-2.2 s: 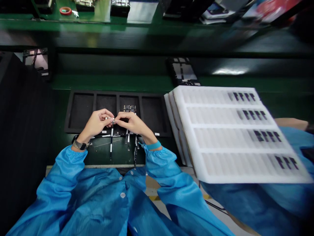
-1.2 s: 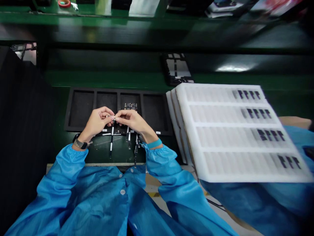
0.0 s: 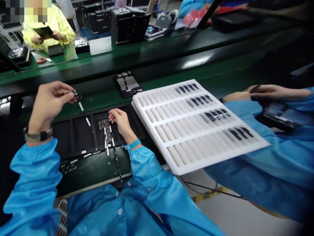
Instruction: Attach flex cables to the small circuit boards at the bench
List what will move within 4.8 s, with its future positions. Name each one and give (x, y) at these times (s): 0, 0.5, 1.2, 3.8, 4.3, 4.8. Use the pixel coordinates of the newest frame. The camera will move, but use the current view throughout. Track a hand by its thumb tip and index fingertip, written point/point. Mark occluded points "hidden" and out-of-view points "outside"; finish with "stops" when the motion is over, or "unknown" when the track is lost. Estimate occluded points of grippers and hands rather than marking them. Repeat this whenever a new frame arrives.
small circuit board with flex cable: (77, 97) (97, 95) (116, 93) stops
bunch of small black components: hidden hidden hidden hidden (227, 114) (215, 113)
left hand: (79, 96)/(76, 93) (127, 78)/(129, 80) (76, 130)/(75, 125) unknown

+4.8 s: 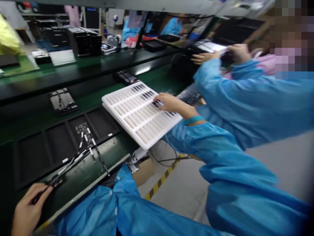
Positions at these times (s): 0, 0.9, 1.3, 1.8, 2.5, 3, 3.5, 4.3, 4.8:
small circuit board with flex cable: hidden (23, 193) (26, 164) (43, 149) (54, 151) stops
bunch of small black components: (158, 104) (92, 140) (69, 144) (76, 138) (74, 143) (75, 143) (75, 144) (74, 144) (77, 143)
right hand: (158, 107)/(152, 104) (89, 132)/(94, 135) (63, 145)/(70, 144) (69, 144)/(73, 142) (70, 148)/(70, 146) (72, 147)/(71, 145) (71, 148)/(71, 146) (68, 149)/(72, 148) (70, 147)/(74, 149)

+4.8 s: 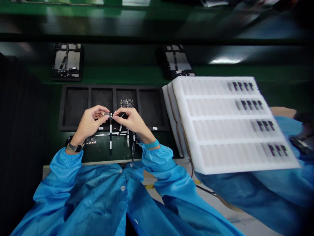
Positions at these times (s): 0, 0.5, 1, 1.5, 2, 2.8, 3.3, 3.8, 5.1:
small circuit board with flex cable: (108, 115) (109, 117) (110, 119) (108, 119) (108, 121) (106, 119) (125, 111) (153, 2) (129, 61)
bunch of small black components: (122, 116) (121, 117) (122, 117) (121, 118) (120, 119) (121, 117) (131, 109) hidden (138, 104)
left hand: (110, 117)/(109, 113) (111, 118)/(110, 115) (111, 119)/(110, 116) (111, 119)/(109, 116) (111, 121)/(109, 118) (109, 119)/(108, 114) (114, 110)/(108, 107) (146, 8)/(148, 7) (86, 144)/(87, 139)
right hand: (112, 117)/(114, 119) (112, 119)/(114, 120) (110, 120)/(114, 121) (110, 120)/(114, 122) (109, 122)/(112, 123) (107, 118)/(113, 119) (119, 104)/(124, 111) (148, 85)/(145, 101) (137, 99)/(138, 96)

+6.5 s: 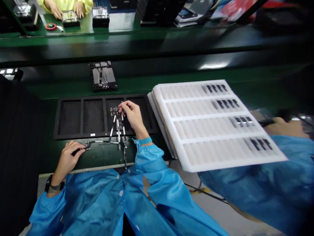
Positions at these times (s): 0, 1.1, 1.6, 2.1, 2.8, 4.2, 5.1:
small circuit board with flex cable: (86, 146) (86, 150) (86, 151) (81, 149) (101, 129) (101, 132) (84, 119)
bunch of small black components: (123, 110) (123, 113) (123, 113) (122, 114) (113, 126) hidden hidden
left hand: (84, 148)/(86, 150) (83, 149)/(83, 145) (84, 152)/(83, 154) (79, 146)/(78, 144) (103, 130)/(102, 127) (102, 131)/(103, 131) (83, 117)/(81, 113)
right hand: (120, 102)/(119, 107) (118, 107)/(119, 109) (117, 107)/(119, 110) (116, 108)/(118, 110) (103, 131)/(105, 132) (101, 135)/(104, 134) (122, 100)/(122, 107)

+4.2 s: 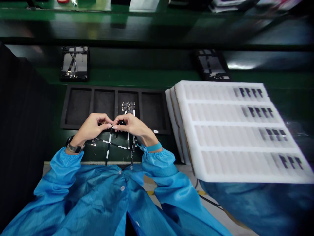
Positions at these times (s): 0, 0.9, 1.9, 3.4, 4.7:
small circuit board with flex cable: (111, 126) (98, 111) (212, 64) (138, 58) (138, 58)
left hand: (112, 126)/(113, 125) (96, 108)/(93, 103) (202, 65)/(205, 67) (94, 144)/(94, 141) (97, 140)/(97, 139)
right hand: (111, 129)/(113, 129) (140, 93)/(137, 101) (159, 87)/(153, 96) (138, 96)/(138, 98) (133, 103)/(133, 105)

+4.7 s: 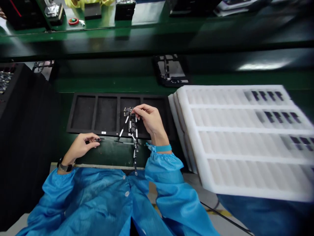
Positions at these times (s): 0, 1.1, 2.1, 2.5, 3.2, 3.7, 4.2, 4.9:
small circuit board with flex cable: (97, 140) (99, 156) (94, 149) (82, 145) (112, 120) (113, 120) (112, 122) (112, 124)
left hand: (99, 143)/(99, 143) (103, 151)/(106, 153) (102, 149)/(101, 141) (90, 143)/(93, 137) (116, 120)/(115, 118) (117, 121)/(116, 119) (116, 122)/(115, 120) (114, 124)/(116, 123)
right hand: (133, 108)/(134, 110) (128, 110)/(130, 113) (128, 109)/(130, 113) (128, 109)/(130, 113) (119, 120)/(121, 122) (116, 122)/(117, 124) (115, 123)/(116, 126) (115, 126)/(115, 127)

